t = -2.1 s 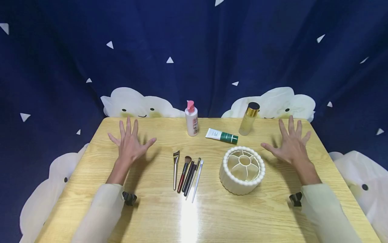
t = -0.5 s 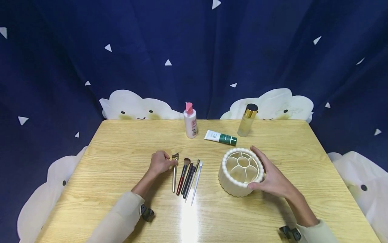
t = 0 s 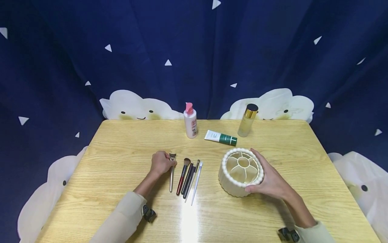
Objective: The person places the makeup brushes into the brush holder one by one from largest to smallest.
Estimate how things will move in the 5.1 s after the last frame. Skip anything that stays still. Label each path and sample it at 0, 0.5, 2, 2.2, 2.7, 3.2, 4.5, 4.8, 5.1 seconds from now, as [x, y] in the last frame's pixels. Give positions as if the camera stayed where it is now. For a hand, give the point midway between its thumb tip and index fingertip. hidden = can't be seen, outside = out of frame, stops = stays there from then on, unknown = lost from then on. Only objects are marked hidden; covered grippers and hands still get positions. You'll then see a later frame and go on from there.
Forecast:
gold angled makeup brush: [172, 172] [175, 167] [218, 135] [223, 138] [230, 148] [234, 155] stops
left hand: [175, 162] [179, 154] [212, 124] [217, 127] [226, 137] [234, 147] [208, 149] [198, 153] [188, 160]

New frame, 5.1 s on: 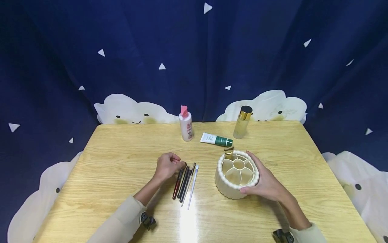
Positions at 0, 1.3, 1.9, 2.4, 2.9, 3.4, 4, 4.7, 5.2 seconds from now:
red-handled powder brush: [178, 180] [177, 179] [185, 164] [197, 149] [210, 147] [220, 158] [224, 164] [225, 166] [230, 157]
left hand: [184, 163] [182, 172] [188, 156] [197, 141] [208, 140] [219, 150] [225, 159] [224, 160] [205, 159]

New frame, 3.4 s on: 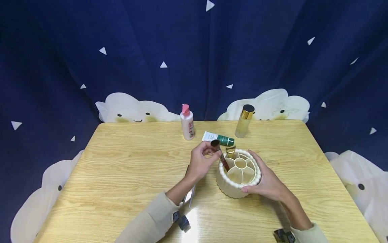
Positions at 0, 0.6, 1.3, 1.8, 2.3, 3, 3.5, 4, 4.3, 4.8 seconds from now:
red-handled powder brush: [222, 157] [226, 163] [227, 165] [233, 155] stops
dark brown makeup pencil: [184, 182] [184, 182] [184, 182] [184, 182] [184, 182] [183, 181] [180, 181] [182, 174] [191, 167] [209, 156]
left hand: [221, 149] [227, 158] [226, 159] [207, 158] [190, 165] [188, 170] [188, 170] [190, 164] [196, 156] [208, 145]

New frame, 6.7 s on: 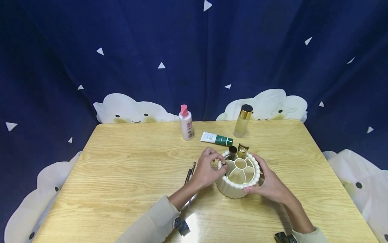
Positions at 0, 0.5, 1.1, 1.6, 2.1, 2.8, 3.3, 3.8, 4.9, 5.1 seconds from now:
black makeup pencil: [189, 175] [189, 175] [189, 175] [185, 186] [182, 185] [181, 183] [192, 177] [206, 172] [220, 165] [222, 167]
left hand: [227, 165] [223, 161] [195, 161] [189, 173] [187, 174] [187, 172] [196, 164] [206, 158] [216, 155] [220, 158]

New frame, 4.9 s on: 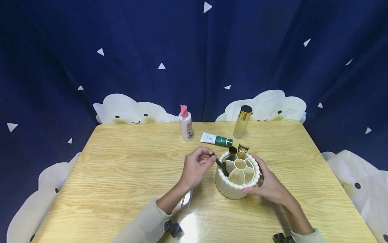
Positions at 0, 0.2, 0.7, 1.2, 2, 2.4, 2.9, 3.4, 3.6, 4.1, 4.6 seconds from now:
black makeup pencil: [220, 165] [223, 167] [225, 172] [224, 173] [224, 167] stops
thin beige eyeshadow brush: [187, 185] [187, 185] [187, 185] [187, 185] [187, 185] [187, 185] [187, 185] [186, 183] [186, 184] [184, 184] [191, 175]
left hand: [216, 156] [220, 158] [226, 167] [226, 168] [213, 163] [197, 168] [191, 173] [189, 174] [189, 176] [188, 177] [196, 165]

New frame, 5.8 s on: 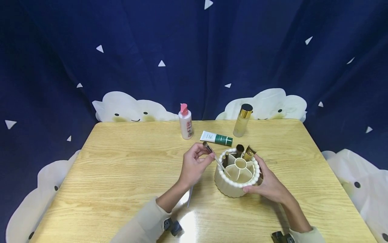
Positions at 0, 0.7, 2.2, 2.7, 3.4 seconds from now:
thin white makeup brush: [190, 194] hidden [193, 185] [192, 184] [190, 182]
left hand: [214, 153] [223, 162] [198, 170] [195, 175] [196, 172]

